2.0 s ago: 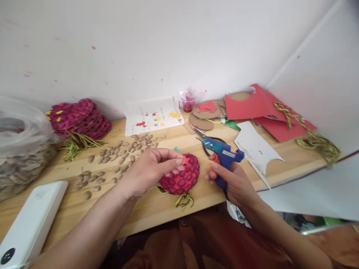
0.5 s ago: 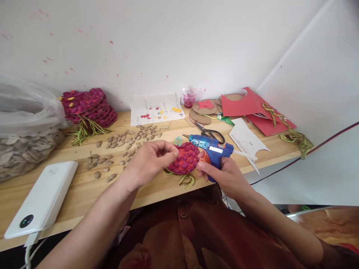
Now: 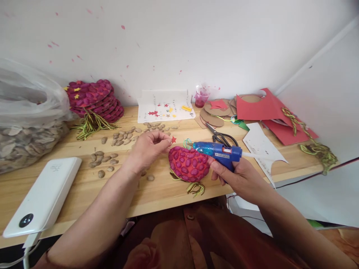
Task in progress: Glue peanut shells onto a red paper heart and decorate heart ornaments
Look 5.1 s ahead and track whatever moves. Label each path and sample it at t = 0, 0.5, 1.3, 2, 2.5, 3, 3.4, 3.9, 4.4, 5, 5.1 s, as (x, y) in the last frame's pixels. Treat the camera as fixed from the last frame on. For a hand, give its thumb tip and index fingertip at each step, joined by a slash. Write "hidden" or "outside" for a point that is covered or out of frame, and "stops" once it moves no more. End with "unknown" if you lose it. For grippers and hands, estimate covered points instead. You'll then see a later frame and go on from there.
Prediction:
blue hot glue gun: (221, 153) (206, 150) (205, 150) (206, 151) (213, 149) (215, 147) stops
small red star: (173, 140) (175, 142) (175, 143) (176, 144) (176, 145) (178, 148) (177, 147) (177, 147) (177, 148) hidden hidden
left hand: (177, 140)/(171, 144) (176, 142)/(173, 145) (175, 143)/(172, 145) (174, 144)/(173, 147) (175, 145)/(173, 148) (176, 148)/(174, 151) (175, 148)/(174, 150) (174, 146)/(176, 147) (167, 155)/(179, 148) (167, 159)/(179, 148) (167, 160)/(179, 148)
right hand: (209, 162)/(214, 176) (198, 158)/(204, 168) (197, 158)/(203, 166) (197, 159)/(196, 162) (204, 156)/(204, 165) (205, 153)/(201, 160) (205, 153)/(203, 163) (205, 152)/(206, 165) (205, 155)/(204, 160) (205, 154)/(206, 165) (205, 154)/(204, 162)

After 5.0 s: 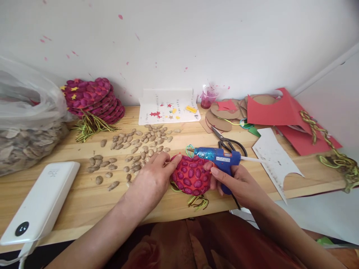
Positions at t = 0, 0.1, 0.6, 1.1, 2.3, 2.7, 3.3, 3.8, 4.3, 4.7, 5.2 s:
blue hot glue gun: (221, 158) (221, 158) (220, 158) (229, 157) (231, 157) (231, 157) (232, 156) (232, 156) (232, 156) (236, 154) (249, 157)
small yellow star: hidden hidden hidden hidden hidden hidden hidden hidden hidden (191, 123) (219, 162)
left hand: (168, 167)/(181, 156) (168, 168)/(181, 156) (165, 170)/(181, 157) (165, 134)/(167, 134) (178, 111)/(181, 110) (179, 113)/(184, 111) (183, 121)/(182, 124) (180, 120)/(182, 120) (180, 121)/(180, 122) (191, 123)/(186, 122) (218, 162)/(213, 153)
right hand: (209, 167)/(210, 177) (209, 167)/(207, 173) (208, 167)/(211, 177) (217, 164)/(211, 171) (222, 164)/(215, 169) (221, 163)/(214, 169) (221, 164)/(214, 170) (222, 163)/(214, 169) (221, 164)/(213, 169) (226, 160)/(218, 166) (229, 166)/(224, 165)

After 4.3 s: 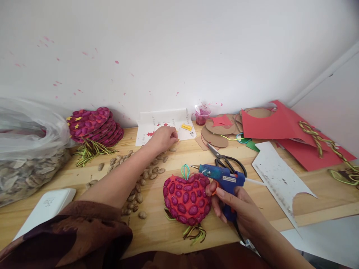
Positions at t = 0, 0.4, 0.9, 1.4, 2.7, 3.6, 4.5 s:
blue hot glue gun: (226, 178) (230, 177) (240, 182) (239, 198) (245, 200) (248, 208) (246, 208)
small yellow star: hidden (184, 143) (210, 188) (215, 209) hidden hidden hidden
left hand: (175, 139)/(176, 140) (183, 143)/(179, 142) (209, 188)/(205, 177) (216, 214)/(212, 203) (206, 211)/(204, 211) (200, 223)/(204, 224) (204, 231)/(198, 230)
right hand: (215, 188)/(209, 193) (219, 184)/(213, 189) (219, 192)/(217, 190) (215, 212)/(216, 209) (218, 211)/(218, 208) (225, 218)/(225, 213) (223, 218)/(224, 213)

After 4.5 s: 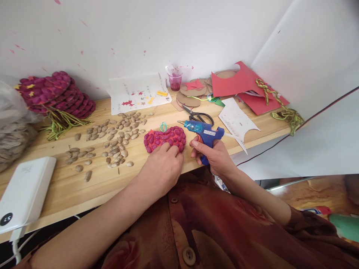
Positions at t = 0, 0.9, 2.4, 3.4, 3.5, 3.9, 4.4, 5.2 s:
blue hot glue gun: (206, 133) (204, 133) (168, 136) (167, 136) (167, 136) (168, 136) (168, 137) (176, 131)
left hand: (181, 162)/(177, 164) (178, 160)/(181, 164) (139, 144)/(141, 148) (139, 146)/(140, 149) (139, 146)/(139, 149) (138, 146)/(139, 149) (138, 145)/(138, 147) (141, 143)/(143, 142)
right hand: (190, 142)/(193, 143) (189, 142)/(191, 144) (163, 141)/(177, 152) (161, 142)/(174, 154) (161, 141)/(174, 154) (161, 142)/(174, 155) (162, 142)/(176, 155) (166, 142)/(174, 152)

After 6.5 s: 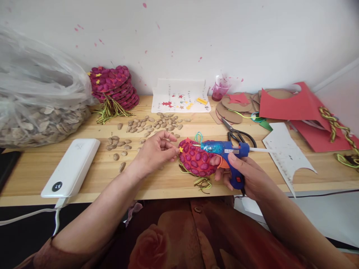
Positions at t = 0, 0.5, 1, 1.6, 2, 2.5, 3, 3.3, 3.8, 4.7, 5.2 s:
blue hot glue gun: (228, 152) (228, 151) (228, 152) (228, 151) (228, 151) (228, 152) (228, 152) (233, 151) (266, 154) (270, 163) (269, 161)
left hand: (182, 151)/(175, 142) (182, 151)/(177, 141) (183, 151)/(178, 153) (180, 149)/(176, 151) (180, 150)/(176, 151) (170, 152)/(182, 148) (169, 156)/(182, 151) (169, 155)/(182, 150) (209, 178)/(212, 175) (219, 183)/(223, 178) (219, 178)/(219, 178)
right hand: (226, 154)/(217, 163) (224, 156)/(216, 165) (223, 158)/(215, 165) (219, 160)/(217, 171) (218, 160)/(215, 169) (218, 160)/(217, 172) (219, 161)/(210, 160) (224, 159)/(218, 164) (254, 158)/(246, 160) (259, 168)/(248, 171) (258, 168)/(247, 168)

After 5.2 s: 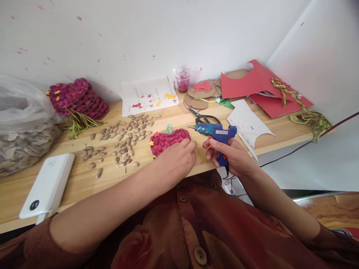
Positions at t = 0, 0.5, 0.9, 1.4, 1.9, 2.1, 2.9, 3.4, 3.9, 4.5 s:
blue hot glue gun: (218, 133) (217, 133) (203, 135) (195, 139) (195, 138) (196, 138) (194, 134) (188, 135) (184, 137) (184, 137)
small yellow star: hidden hidden (177, 151) (182, 152) (181, 150) (182, 150) (148, 140) (151, 136) stops
left hand: (188, 159)/(190, 160) (177, 151)/(176, 156) (180, 147)/(174, 148) (185, 149)/(175, 151) (183, 151)/(179, 151) (182, 151)/(178, 154) (150, 141)/(147, 145) (150, 135)/(149, 140) stops
right hand: (208, 140)/(207, 144) (207, 140)/(205, 145) (191, 145)/(193, 150) (180, 153)/(185, 154) (181, 149)/(186, 154) (182, 149)/(186, 153) (184, 140)/(189, 151) (180, 141)/(188, 155) (175, 143)/(183, 153) (176, 143)/(184, 152)

